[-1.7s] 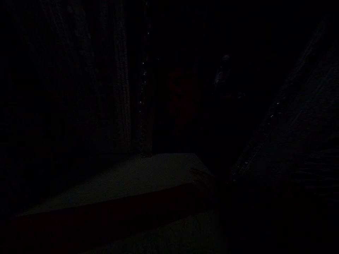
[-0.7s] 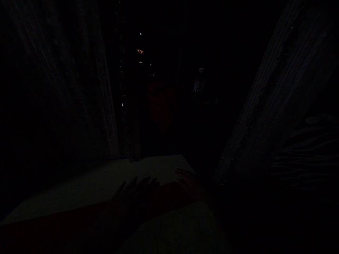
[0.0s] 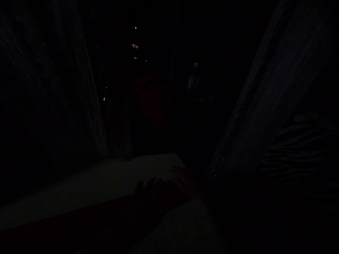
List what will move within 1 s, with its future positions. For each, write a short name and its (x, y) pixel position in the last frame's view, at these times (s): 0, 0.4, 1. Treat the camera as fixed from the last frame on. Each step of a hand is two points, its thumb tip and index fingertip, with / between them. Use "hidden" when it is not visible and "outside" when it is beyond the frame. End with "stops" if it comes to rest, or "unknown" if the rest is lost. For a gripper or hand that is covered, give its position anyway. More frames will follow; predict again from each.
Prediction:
right hand: (172, 179)/(169, 170) (169, 183)/(165, 173) (169, 185)/(165, 174)

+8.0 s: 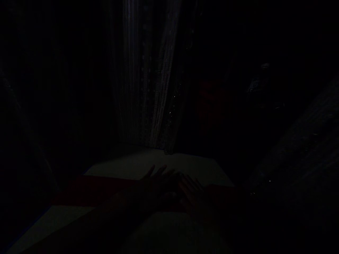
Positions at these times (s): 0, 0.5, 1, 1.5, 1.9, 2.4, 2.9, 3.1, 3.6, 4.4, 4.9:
left hand: (174, 197)/(176, 177) (170, 206)/(170, 181) (171, 209)/(170, 182) unknown

